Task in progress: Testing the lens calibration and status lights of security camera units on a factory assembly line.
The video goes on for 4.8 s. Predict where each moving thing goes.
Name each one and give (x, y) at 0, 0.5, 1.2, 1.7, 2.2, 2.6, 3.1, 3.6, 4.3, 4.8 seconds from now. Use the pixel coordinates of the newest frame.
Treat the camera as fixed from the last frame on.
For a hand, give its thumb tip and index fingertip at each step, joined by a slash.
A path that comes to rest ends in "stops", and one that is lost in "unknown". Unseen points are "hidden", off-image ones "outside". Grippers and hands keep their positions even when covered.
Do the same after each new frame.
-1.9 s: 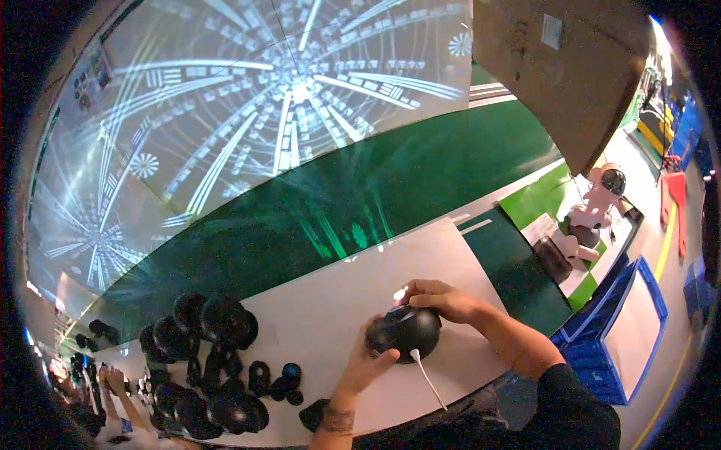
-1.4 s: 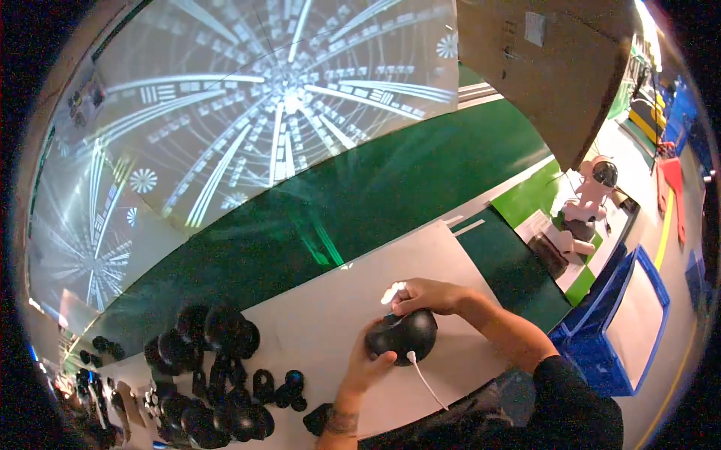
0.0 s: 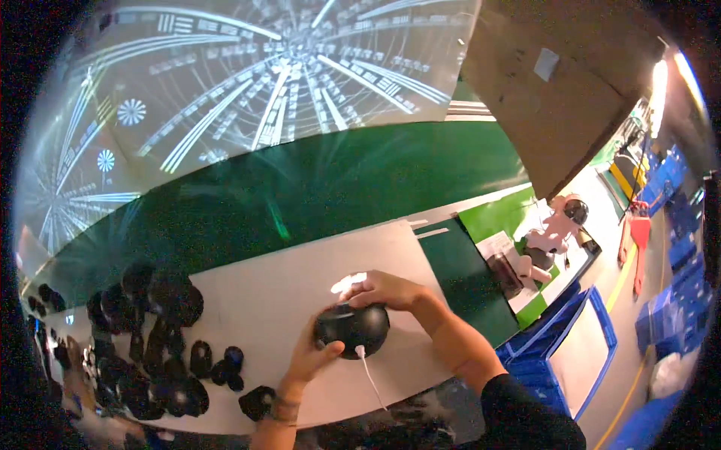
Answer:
right hand: (351, 305)/(337, 297) (360, 308)/(342, 293) (363, 304)/(342, 287) (360, 305)/(341, 290) (362, 304)/(344, 289) (362, 299)/(342, 285) (358, 298)/(345, 294) (363, 300)/(345, 294) (361, 293)/(347, 295) (359, 287)/(343, 286)

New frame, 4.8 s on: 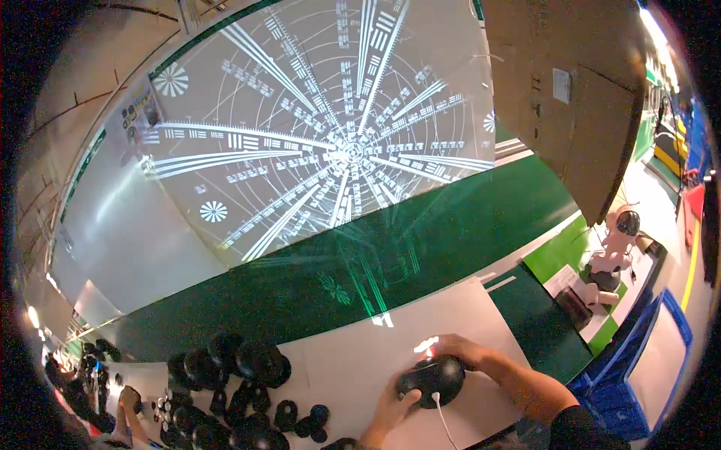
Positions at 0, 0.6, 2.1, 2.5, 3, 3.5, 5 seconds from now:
left hand: (419, 391)/(412, 372) (412, 392)/(407, 367) (429, 423)/(401, 359) (423, 420)/(407, 372) (426, 408)/(407, 354) (381, 377)/(379, 354) (396, 377)/(381, 353)
right hand: (431, 349)/(417, 351) (427, 347)/(415, 350) (449, 404)/(421, 352) (449, 402)/(426, 365) (444, 397)/(421, 336) (465, 312)/(450, 313) (450, 333)/(439, 319)

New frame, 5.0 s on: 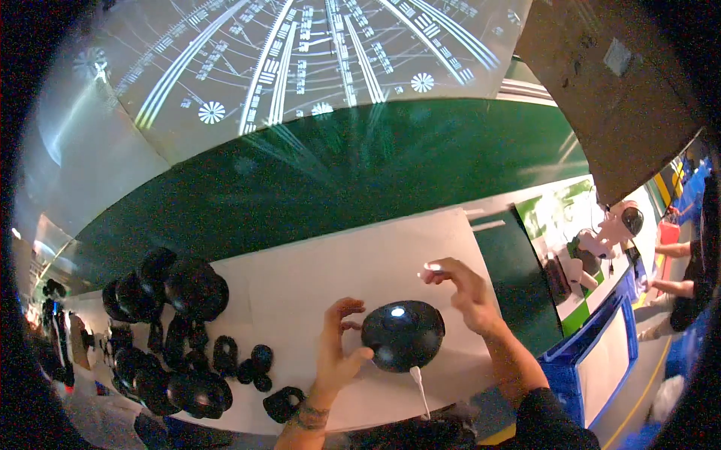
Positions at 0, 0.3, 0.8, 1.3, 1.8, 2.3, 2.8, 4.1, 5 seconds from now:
left hand: (368, 338)/(348, 297) (407, 374)/(377, 298) (402, 379)/(385, 313) (401, 382)/(384, 313) (396, 380)/(392, 307) (409, 372)/(389, 295) (404, 372)/(381, 297) (401, 382)/(376, 300) (400, 380)/(377, 299)
right hand: (449, 298)/(428, 266) (420, 370)/(400, 306) (417, 372)/(391, 328) (420, 370)/(393, 331) (419, 367)/(396, 329) (427, 365)/(404, 320) (421, 366)/(396, 320) (415, 372)/(395, 321) (415, 372)/(397, 325)

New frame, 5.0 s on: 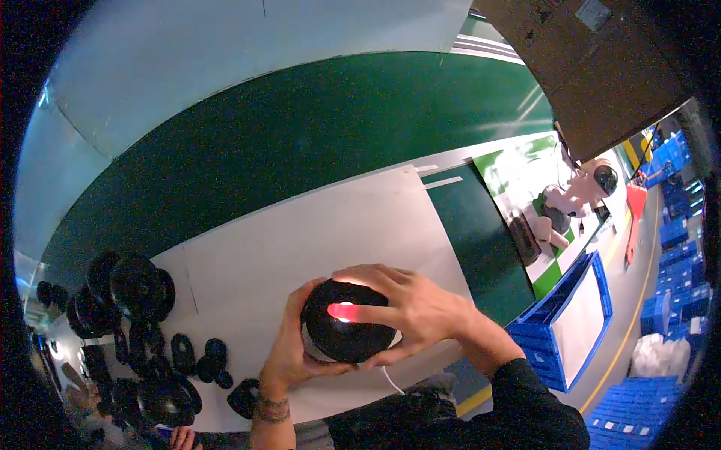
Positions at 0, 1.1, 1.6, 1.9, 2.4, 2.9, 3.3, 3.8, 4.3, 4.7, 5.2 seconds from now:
black round projector with white cable: (349, 321) (371, 306) (364, 303) (363, 303) (336, 331) stops
white slide tray with disc: hidden hidden (304, 335) (284, 337) (275, 344) stops
black slide tray: (244, 398) (244, 398) (244, 398) (244, 398) (249, 399) (252, 395) (252, 396) (258, 433) (268, 428) stops
round black slide disc: (215, 348) (215, 348) (215, 348) (215, 348) (215, 348) (224, 335) (224, 343) (262, 422) (275, 417) (279, 415) (276, 404)
left hand: (356, 369)/(315, 281) (331, 332)/(329, 316) (295, 334)/(301, 324) (275, 344)/(265, 330) (263, 404)/(233, 393) (272, 401)/(241, 388) (272, 401)/(238, 388) (288, 432)/(236, 422) (299, 426)/(246, 420) (304, 428)/(251, 418) (303, 431)/(247, 416)
right hand: (369, 362)/(338, 314) (394, 342)/(362, 294) (367, 346)/(356, 296) (379, 342)/(358, 297) (278, 376)/(234, 352) (240, 346)/(220, 327) (239, 356)/(215, 335) (293, 424)/(253, 414) (305, 421)/(265, 413) (307, 412)/(269, 414) (283, 435)/(255, 398)

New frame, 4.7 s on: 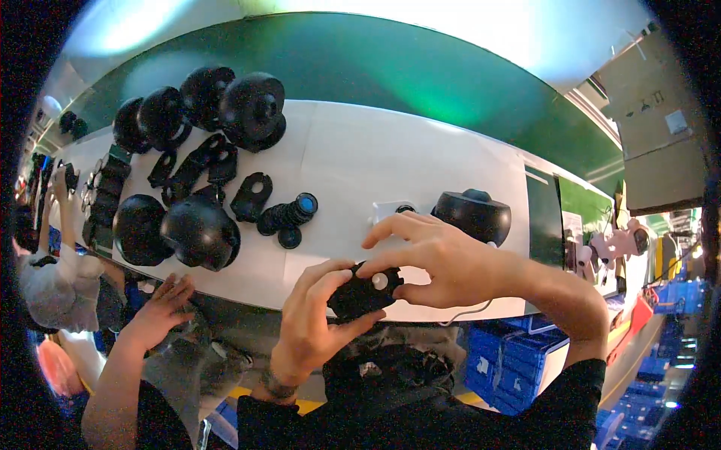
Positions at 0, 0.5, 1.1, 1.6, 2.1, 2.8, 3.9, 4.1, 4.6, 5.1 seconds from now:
black round projector with white cable: (472, 217) (472, 217) (472, 217) (472, 217) (472, 217) (472, 217) (457, 223) (457, 220) (466, 218) (459, 223)
black slide tray: (364, 290) (364, 288) (364, 292) (368, 297) (369, 297) (386, 250) hidden hidden hidden hidden
round black slide disc: (382, 278) (384, 265) (391, 270) (384, 290) (385, 288) (401, 243) hidden hidden hidden hidden
left hand: (377, 312)/(348, 271) (375, 315)/(342, 269) (377, 317)/(345, 272) (376, 317)/(351, 276) (379, 318)/(352, 276) (394, 270)/(387, 241) (452, 242)/(430, 193) (456, 230)/(431, 186) (467, 238)/(455, 187) (460, 243)/(449, 193)
right hand: (403, 289)/(370, 274) (401, 289)/(374, 246) (403, 300)/(381, 249) (403, 311)/(383, 274) (398, 312)/(387, 268) (517, 240)/(532, 196) (468, 200)/(452, 180) (468, 197)/(448, 182) (483, 196)/(460, 180) (475, 201)/(459, 178)

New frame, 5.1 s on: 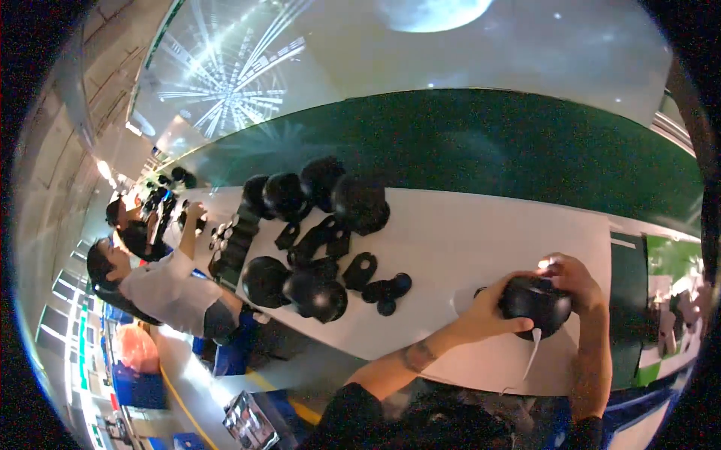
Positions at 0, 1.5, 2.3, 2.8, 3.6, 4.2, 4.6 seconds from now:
left hand: (528, 328)/(529, 276) (515, 318)/(514, 272) (516, 319)/(515, 271) (516, 322)/(510, 273) (515, 319)/(510, 272) (515, 319)/(509, 271) (507, 319)/(504, 267)
right hand: (552, 284)/(542, 258) (536, 282)/(524, 261) (537, 281)/(526, 258) (538, 281)/(527, 259) (536, 279)/(526, 257) (539, 269)/(532, 259) (556, 264)/(551, 258)

